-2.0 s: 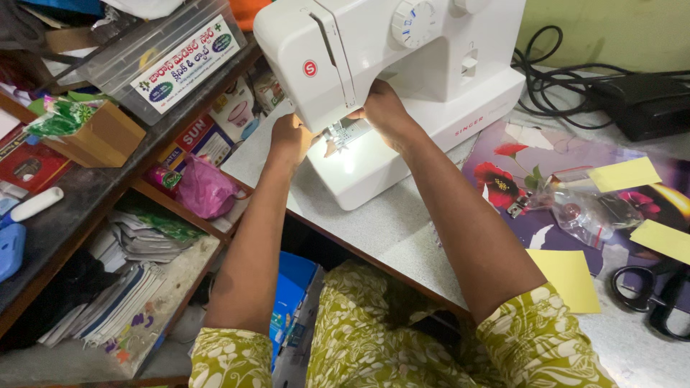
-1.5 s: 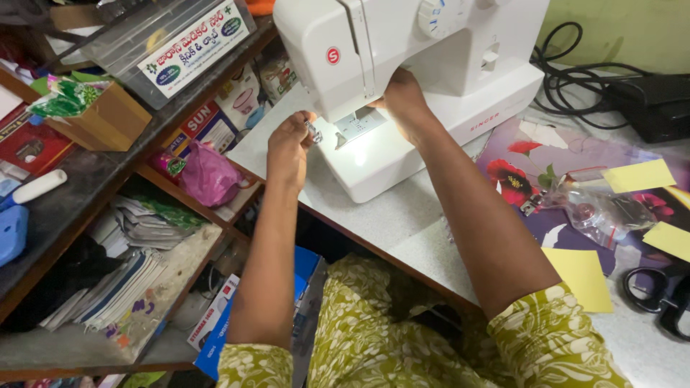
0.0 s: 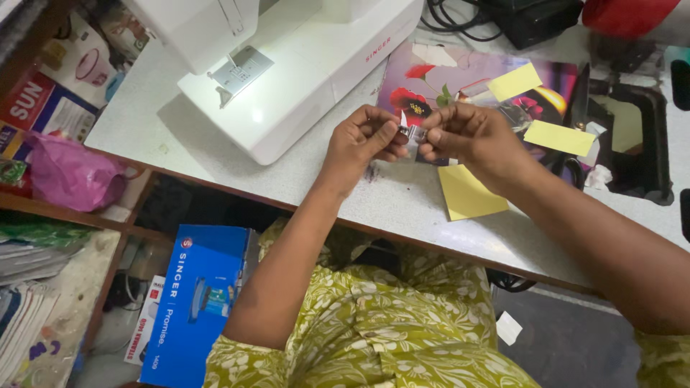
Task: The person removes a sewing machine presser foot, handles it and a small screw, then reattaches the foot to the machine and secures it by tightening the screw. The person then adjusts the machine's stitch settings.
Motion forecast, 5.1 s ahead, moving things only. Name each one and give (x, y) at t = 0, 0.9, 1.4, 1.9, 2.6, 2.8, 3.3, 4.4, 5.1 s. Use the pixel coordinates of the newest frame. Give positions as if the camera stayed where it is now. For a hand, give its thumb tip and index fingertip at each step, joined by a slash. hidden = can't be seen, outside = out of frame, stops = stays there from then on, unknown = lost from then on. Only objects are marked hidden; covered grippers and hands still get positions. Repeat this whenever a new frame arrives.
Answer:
metal presser foot holder (shank): (404, 130) (401, 142) (405, 155) (405, 157) (395, 131) (394, 130) (391, 128) (401, 140) (410, 146)
flat silver presser foot: (416, 135) (412, 154) (410, 162) (407, 163) (418, 152) (411, 157) (420, 146) (412, 157) (420, 143)
left hand: (392, 124)/(394, 122) (389, 139)/(384, 139) (395, 150)/(398, 143) (400, 144)/(402, 139) (380, 123)/(385, 124) (377, 120)/(381, 122) (377, 118)/(380, 122) (387, 131)/(387, 130) (404, 153)/(396, 146)
right hand: (433, 133)/(426, 128) (426, 154)/(426, 147) (427, 161)/(424, 158) (420, 165)/(417, 156) (432, 152)/(431, 140) (425, 161)/(427, 150) (425, 157)/(423, 142) (426, 157)/(424, 140) (430, 146)/(433, 128)

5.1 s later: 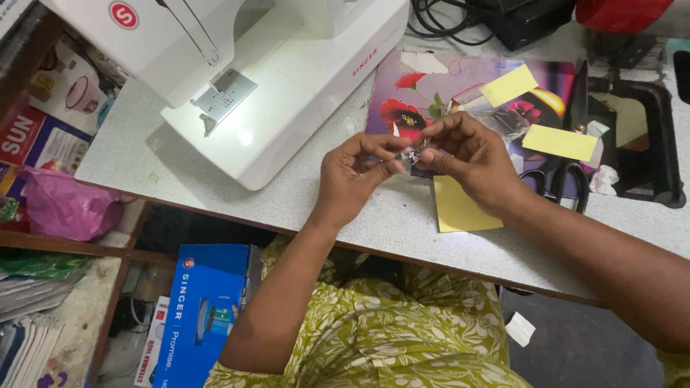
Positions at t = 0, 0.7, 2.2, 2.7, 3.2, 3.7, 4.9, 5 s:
metal presser foot holder (shank): (405, 157) (403, 163) (388, 153) (400, 161) (405, 160) (412, 161) (407, 172) (406, 171)
flat silver presser foot: (415, 154) (414, 160) (411, 171) (412, 167) (414, 166) (420, 163) (415, 179) (415, 182)
left hand: (399, 166)/(391, 159) (412, 184)/(398, 179) (371, 140)/(369, 152) (392, 156)/(378, 163) (399, 165)/(385, 165) (403, 163)/(386, 169) (402, 171)/(393, 173) (399, 175)/(396, 162)
right hand: (426, 156)/(428, 137) (424, 159)/(423, 146) (423, 168)/(419, 159) (426, 166)/(423, 155) (426, 168)/(426, 160) (428, 166)/(431, 156) (424, 172)/(414, 170) (424, 174)/(414, 174)

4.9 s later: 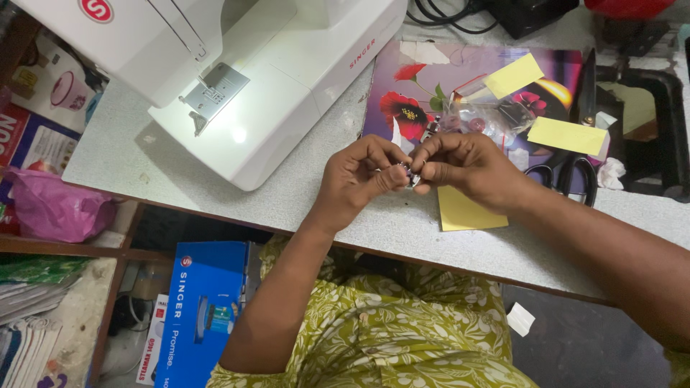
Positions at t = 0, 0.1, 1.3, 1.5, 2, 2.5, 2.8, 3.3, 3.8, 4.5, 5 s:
metal presser foot holder (shank): (406, 171) (406, 171) (399, 168) (406, 169) (395, 161) (394, 161) (387, 152) (391, 148) (393, 152) (393, 170) (397, 168)
flat silver presser foot: (415, 179) (415, 182) (410, 177) (410, 173) (410, 163) (412, 162) (423, 156) (423, 162) (424, 165) (417, 174) (409, 173)
left hand: (401, 171)/(392, 173) (399, 175)/(395, 162) (395, 170)/(391, 160) (406, 174)/(400, 162) (381, 154)/(397, 148) (380, 160)/(384, 155) (369, 148)/(369, 148) (373, 151)/(369, 153) (378, 158)/(367, 158) (381, 179)/(371, 169) (386, 169)/(382, 163)
right hand: (424, 170)/(414, 169) (424, 173)/(414, 172) (421, 164)/(406, 170) (413, 172)/(411, 182) (417, 175)/(419, 166) (420, 167)/(423, 157) (421, 166)/(413, 157) (420, 172)/(414, 159) (421, 172)/(420, 158) (431, 175)/(429, 176) (421, 182)/(412, 165)

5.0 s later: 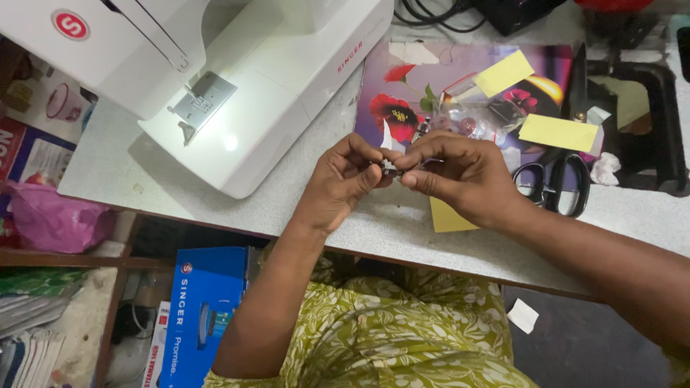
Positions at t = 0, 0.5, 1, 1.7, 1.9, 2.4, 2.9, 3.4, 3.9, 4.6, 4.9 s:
metal presser foot holder (shank): (386, 167) (391, 185) (392, 192) (387, 161) (399, 168) (405, 174) (405, 174) (406, 174) (376, 150) (382, 162) (382, 162)
flat silver presser foot: (398, 172) (405, 181) (407, 189) (417, 158) (420, 165) (425, 167) (424, 166) (421, 166) (396, 157) (463, 119) hidden
left hand: (375, 169)/(371, 163) (381, 188)/(380, 179) (386, 198)/(378, 184) (372, 166)/(373, 166) (377, 173)/(382, 173) (387, 181)/(389, 183) (385, 180)/(389, 182) (385, 183)/(391, 180) (380, 163)/(371, 130) (358, 144)/(363, 129) (362, 150)/(382, 121)
right hand: (410, 181)/(401, 164) (409, 189)/(402, 170) (410, 195)/(399, 180) (432, 150)/(430, 144) (434, 158)/(436, 161) (437, 162)/(444, 167) (437, 158)/(444, 164) (434, 158)/(437, 162) (413, 167)/(414, 164) (468, 109)/(458, 101) (431, 145)/(424, 120)

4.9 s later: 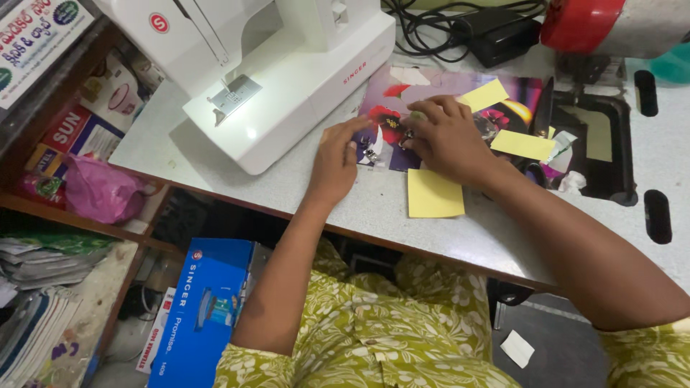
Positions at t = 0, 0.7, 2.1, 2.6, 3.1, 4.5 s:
metal presser foot holder (shank): (370, 155) (358, 158) (344, 104) (360, 121) (353, 109) (349, 108)
small slotted metal presser foot: (406, 140) (366, 141) (378, 75) (373, 114) (368, 105) (369, 102)
left hand: (351, 144)/(368, 120) (369, 163)/(351, 144) (351, 108)/(358, 109) (360, 124)/(366, 109) (352, 113)/(356, 95) (357, 121)/(338, 84)
right hand: (408, 146)/(403, 125) (369, 153)/(356, 141) (375, 86)/(378, 61) (369, 99)/(372, 92) (372, 96)/(375, 87) (371, 92)/(374, 85)

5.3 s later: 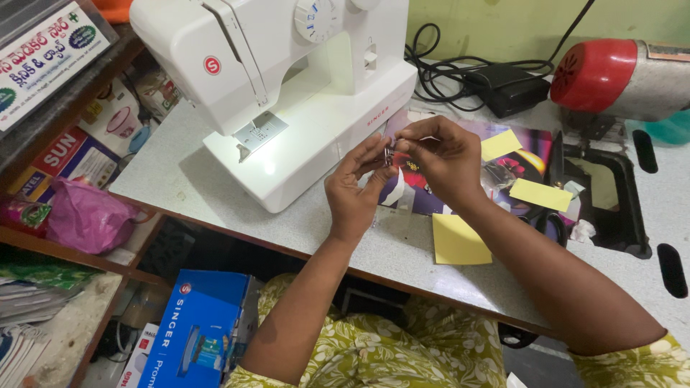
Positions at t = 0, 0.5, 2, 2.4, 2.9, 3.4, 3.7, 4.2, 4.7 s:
small slotted metal presser foot: (392, 144) (393, 137) (462, 162) (457, 160) (469, 157) (473, 127) hidden hidden hidden
clear plastic bag of sewing accessories: (495, 176) (495, 176) (434, 171) (434, 172) (442, 170) (457, 162) stops
left hand: (395, 169)/(378, 136) (389, 164)/(372, 129) (424, 151)/(411, 125) (428, 144)/(429, 138) (453, 153)/(452, 146) (463, 156)/(467, 146) (464, 159)/(468, 153) (455, 154)/(470, 131) (439, 148)/(455, 127)
right hand: (404, 144)/(408, 136) (401, 145)/(395, 120) (466, 185)/(467, 164) (469, 168)/(465, 148) (478, 160)/(477, 139) (488, 122)/(486, 116) (472, 143)/(470, 136) (476, 150)/(475, 139) (469, 161)/(475, 130)

